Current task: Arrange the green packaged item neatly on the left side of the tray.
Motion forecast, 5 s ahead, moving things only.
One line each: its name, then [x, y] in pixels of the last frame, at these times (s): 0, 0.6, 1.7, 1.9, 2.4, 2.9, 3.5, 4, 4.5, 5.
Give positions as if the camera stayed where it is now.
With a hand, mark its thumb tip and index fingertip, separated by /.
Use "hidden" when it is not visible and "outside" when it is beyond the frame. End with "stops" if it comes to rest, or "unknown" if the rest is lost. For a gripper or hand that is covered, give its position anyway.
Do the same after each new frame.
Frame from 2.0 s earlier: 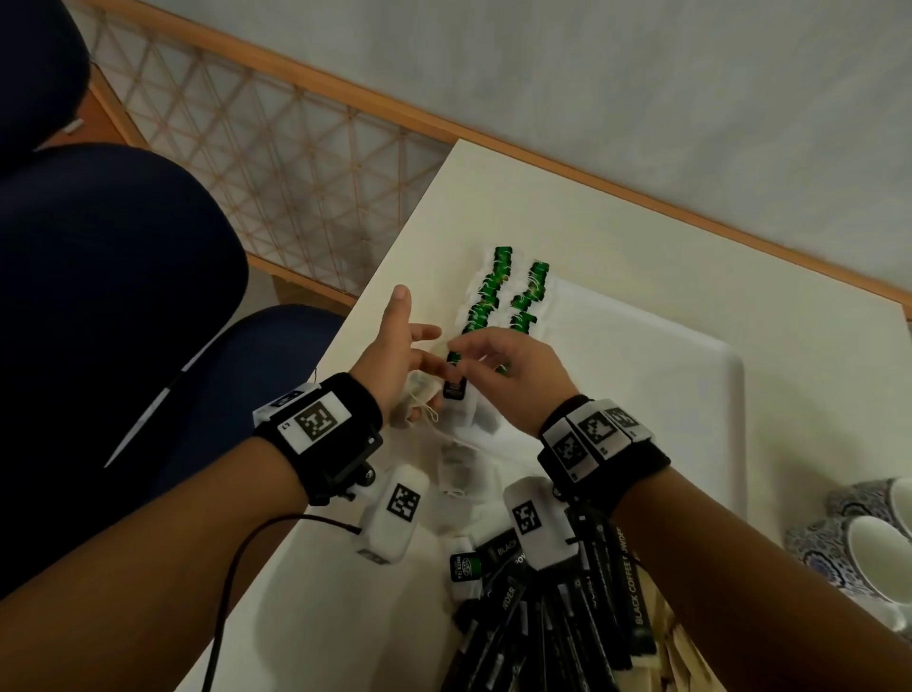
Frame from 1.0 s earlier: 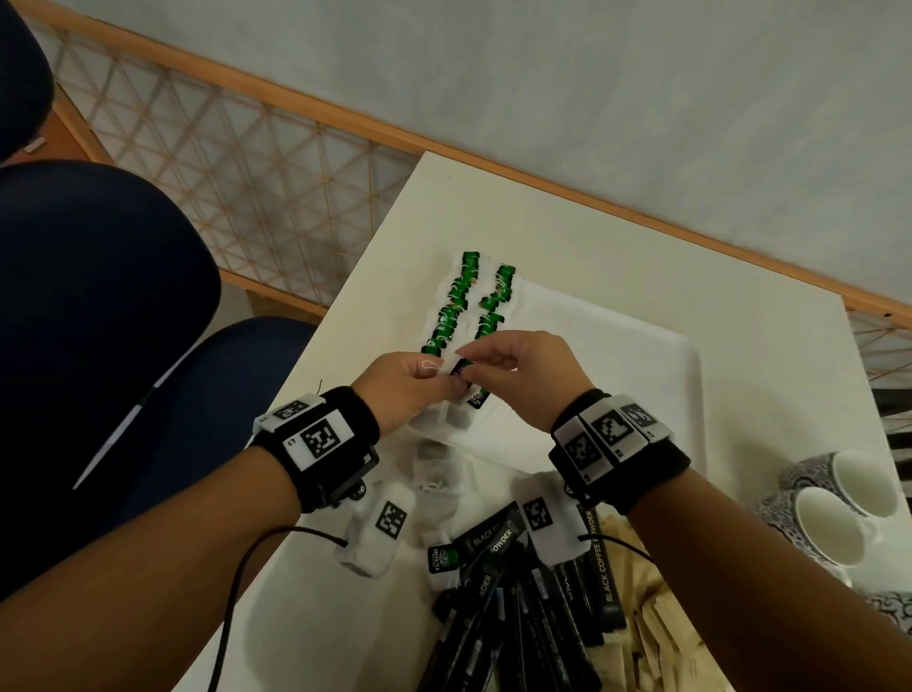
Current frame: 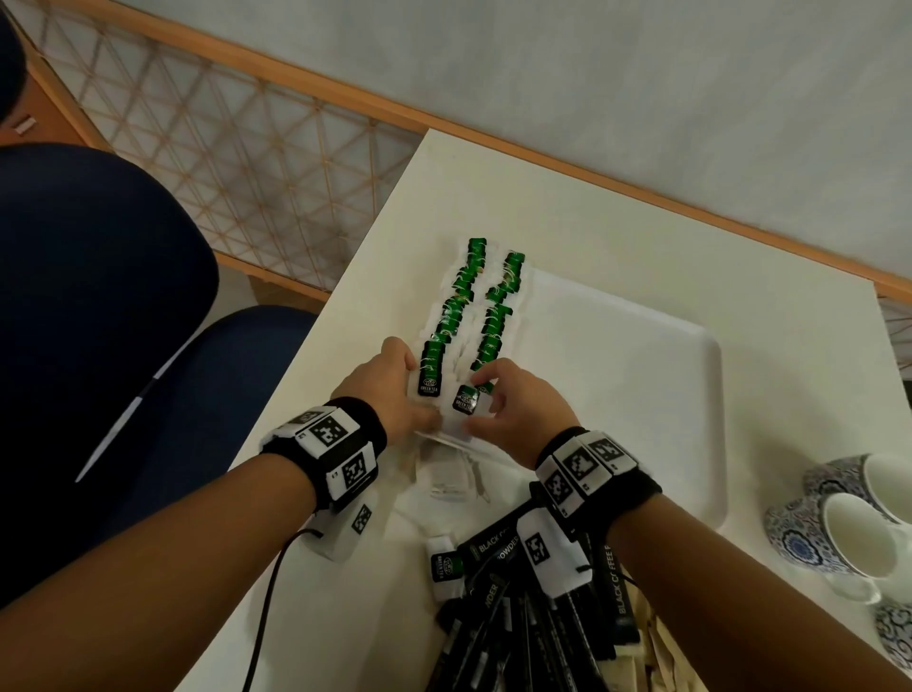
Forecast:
green-tagged tea bag: [428, 390] [428, 384] [426, 371] stops
small bunch of tea bags: [446, 474] [446, 474] [446, 474] [446, 474] [446, 474] [447, 479] [432, 463] [423, 426] [388, 438] [400, 410]
green-tagged tea bag: [446, 566] [446, 566] [446, 566] [446, 566] [446, 566] [432, 564] [452, 492] [452, 492] [457, 486] [451, 411]
left hand: [447, 420]/[413, 369] [437, 407]/[418, 345] [439, 380]/[429, 322] [440, 379]/[439, 318] [433, 471]/[437, 465] [443, 576]/[464, 528] [422, 420]/[418, 427] [429, 440]/[439, 415] [371, 431]/[397, 442] [407, 430]/[422, 407]
right hand: [463, 418]/[472, 382] [468, 410]/[514, 358] [467, 399]/[485, 357] [462, 397]/[485, 348] [474, 450]/[466, 426] [451, 474]/[451, 466] [445, 466]/[445, 470] [461, 435]/[459, 426] [447, 485]/[448, 468] [464, 409]/[465, 409]

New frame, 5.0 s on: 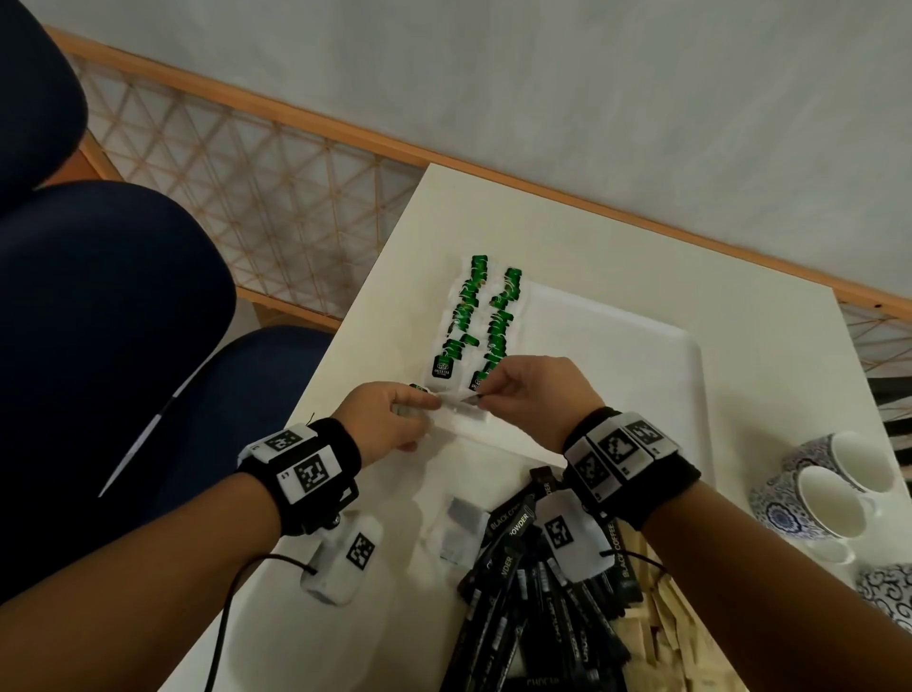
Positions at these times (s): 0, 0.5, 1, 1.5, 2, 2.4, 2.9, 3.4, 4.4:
small bunch of tea bags: [419, 404] [362, 366] [374, 365] [395, 371] [397, 396] [421, 432] [420, 421] [366, 399] [398, 373]
green-tagged tea bag: [467, 398] [448, 389] [439, 381] [439, 407] [439, 407] [439, 407] [439, 407] [439, 407] [435, 380]
green-tagged tea bag: [459, 531] [459, 531] [459, 531] [459, 531] [442, 481] [442, 406] [449, 401] [480, 392] [474, 403]
left hand: [426, 420]/[439, 400] [369, 372]/[379, 353] [379, 367]/[392, 351] [395, 376]/[412, 359] [397, 397]/[417, 388] [449, 405]/[438, 426] [432, 378]/[443, 404] [382, 370]/[388, 381] [414, 385]/[421, 366]
right hand: [478, 397]/[479, 396] [458, 375]/[442, 376] [445, 365]/[435, 362] [447, 458]/[446, 449] [446, 465]/[450, 455] [454, 394]/[459, 380] [462, 393]/[453, 391] [494, 382]/[491, 384] [437, 370]/[435, 370]

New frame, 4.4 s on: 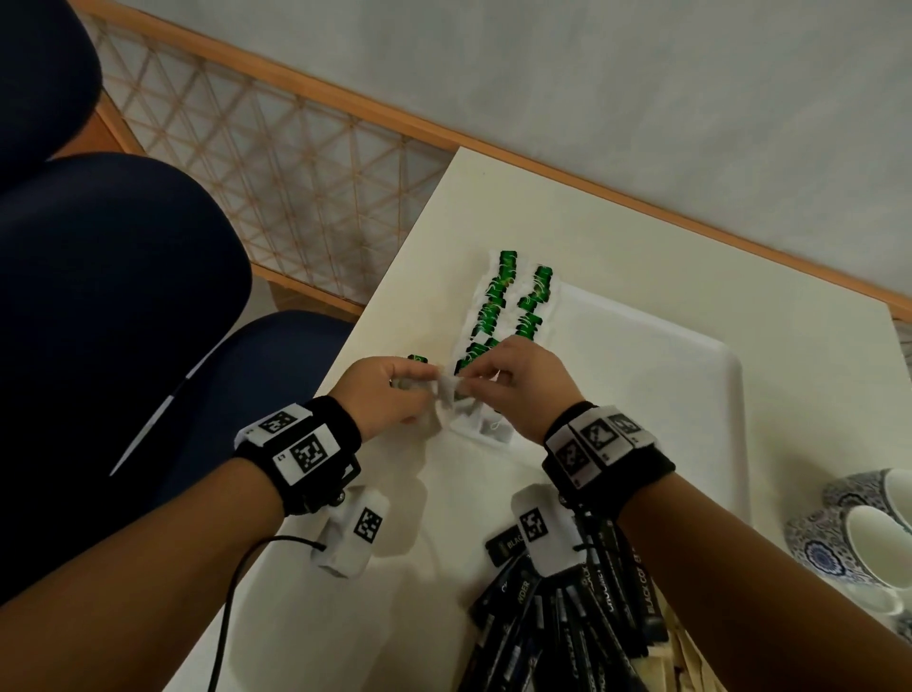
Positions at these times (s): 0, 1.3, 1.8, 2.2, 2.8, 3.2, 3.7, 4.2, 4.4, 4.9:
small bunch of tea bags: [418, 377] [405, 353] [452, 364] [442, 356] [434, 407] [412, 375] [385, 333] [431, 353] [469, 363] [440, 355]
green-tagged tea bag: hidden hidden hidden [496, 370] [507, 359] [483, 374] [468, 402] stops
left hand: [434, 392]/[443, 371] [413, 359]/[421, 332] [445, 377]/[471, 354] [447, 358]/[444, 332] [430, 393]/[456, 394] [486, 386]/[476, 397] [380, 330]/[399, 308] [428, 350]/[418, 301] [470, 374]/[469, 322] [438, 352]/[440, 324]
right hand: [461, 378]/[459, 378] [475, 373]/[459, 372] [472, 378]/[460, 331] [504, 363]/[503, 361] [512, 373]/[513, 343] [478, 378]/[480, 356] [476, 389]/[465, 387] [477, 348]/[471, 341] [487, 349]/[480, 344] [524, 387]/[518, 382]

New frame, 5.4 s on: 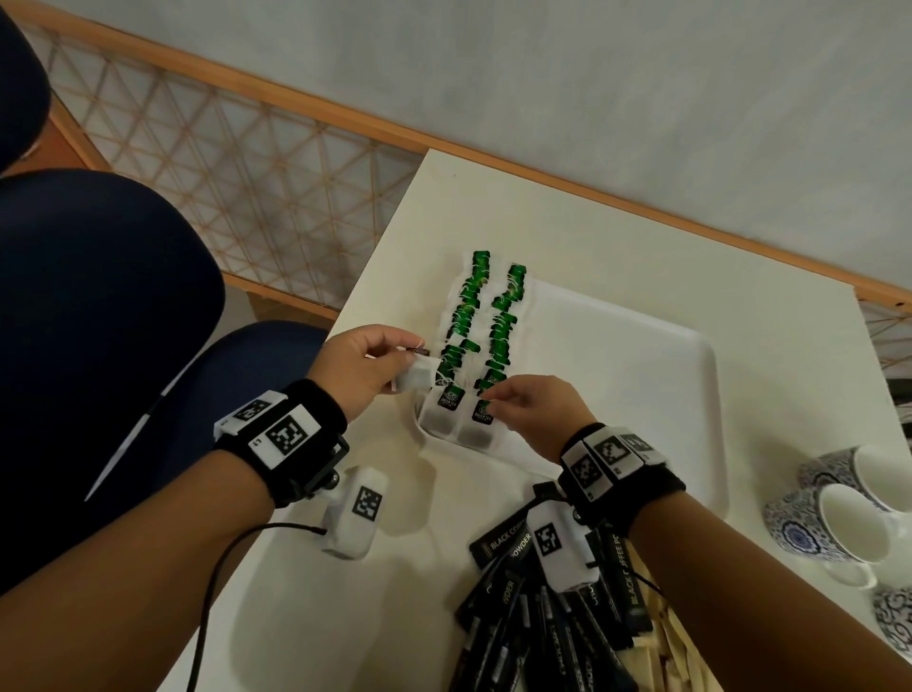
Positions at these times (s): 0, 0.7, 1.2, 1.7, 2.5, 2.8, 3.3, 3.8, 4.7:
small bunch of tea bags: [415, 371] [465, 386] [443, 402] [448, 410] stops
left hand: [413, 355]/[422, 342] [467, 395]/[468, 349] [444, 420]/[450, 375] [449, 419]/[454, 359] [433, 364]/[423, 344] [438, 360]/[434, 357] [444, 353]/[435, 351] [444, 366]/[417, 303] [452, 394]/[431, 346]
right hand: [490, 398]/[480, 396] [479, 381]/[480, 378] [475, 417]/[479, 399] [466, 429]/[485, 426] [498, 358]/[496, 354] [471, 333]/[467, 336] [468, 334]/[463, 333] [503, 391]/[528, 328] [499, 423]/[523, 367]

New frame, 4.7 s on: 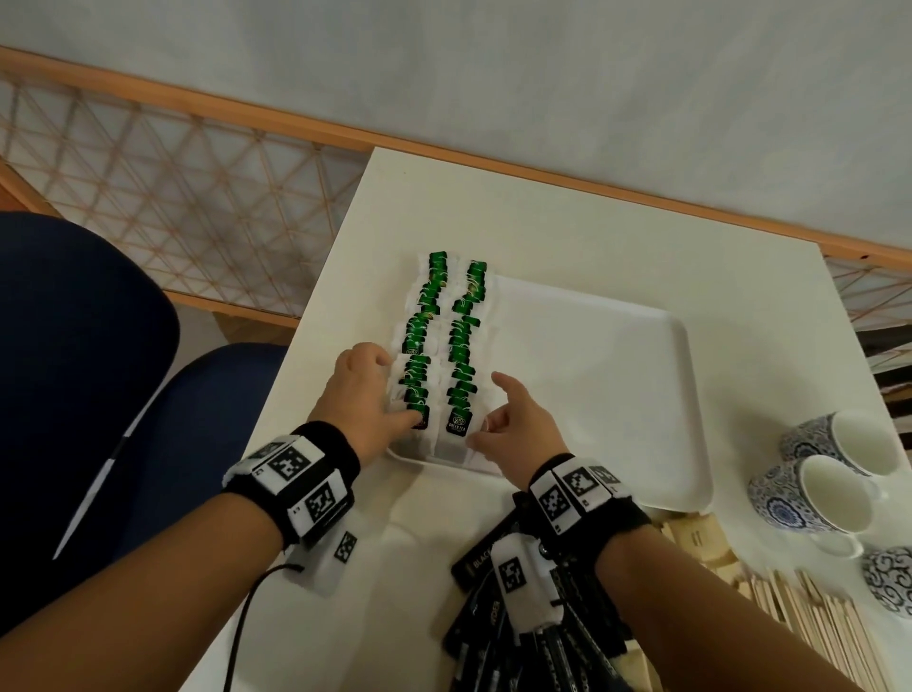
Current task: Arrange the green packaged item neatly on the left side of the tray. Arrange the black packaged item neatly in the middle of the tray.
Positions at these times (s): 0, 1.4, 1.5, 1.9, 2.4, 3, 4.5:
bundle of black coffee sachets: [513, 621] [513, 621] [513, 621] [513, 621] [512, 577] [489, 539] [486, 494]
pile of black coffee sachets: hidden hidden hidden [583, 577] [583, 577] [590, 591] outside
left hand: [417, 410]/[390, 361] [424, 261]/[435, 268] [419, 273]/[429, 264] [464, 522]/[465, 453] outside/[514, 640] [474, 644]/[470, 555] [518, 590]/[474, 546]
right hand: [470, 433]/[491, 370] [490, 292]/[507, 270] [508, 312]/[522, 287] [589, 491]/[573, 464] outside/[566, 676] [519, 682]/[518, 647] [508, 572]/[531, 551]

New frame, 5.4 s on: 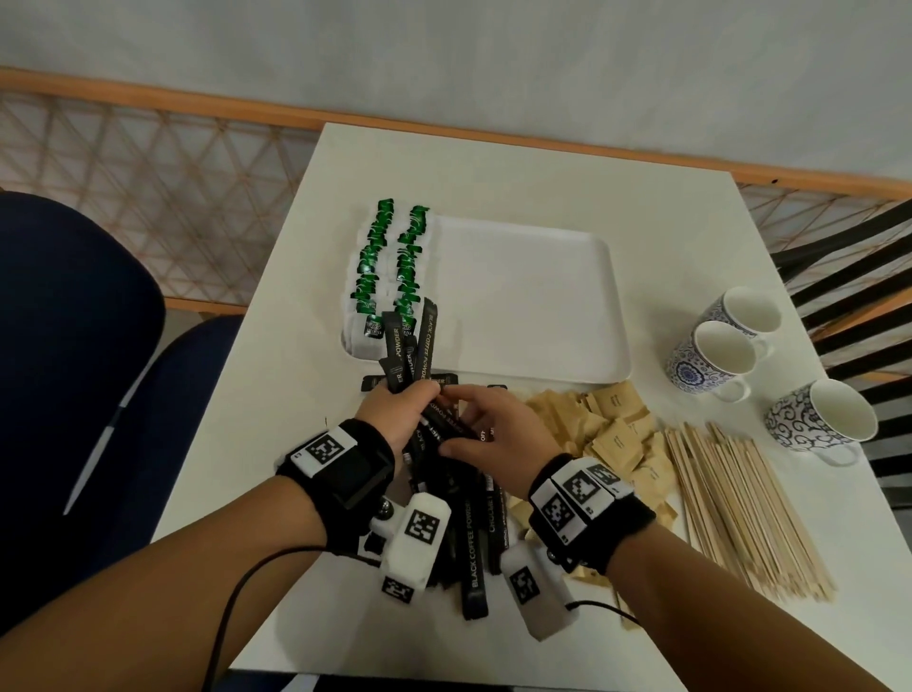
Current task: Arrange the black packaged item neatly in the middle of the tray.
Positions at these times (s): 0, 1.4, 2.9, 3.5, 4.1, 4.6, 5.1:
bundle of black coffee sachets: [416, 385] [388, 361] [358, 371] [370, 372] [359, 381] [334, 371] [332, 371]
pile of black coffee sachets: [470, 535] [470, 535] [470, 535] [470, 535] [470, 535] [454, 478] [450, 441]
black coffee sachet: [399, 382] [399, 382] [399, 382] [403, 367] [368, 413] hidden hidden
left hand: [439, 385]/[445, 393] [390, 333]/[381, 326] [400, 356]/[386, 366] [399, 363]/[395, 362] [396, 373]/[388, 375] [370, 365]/[360, 363] [367, 360]/[358, 358]
right hand: [442, 443]/[442, 388] [427, 448]/[436, 439] [474, 377]/[477, 357] [429, 366]/[403, 360] [394, 411]/[394, 410] [457, 623]/[429, 627] [407, 588]/[379, 593]

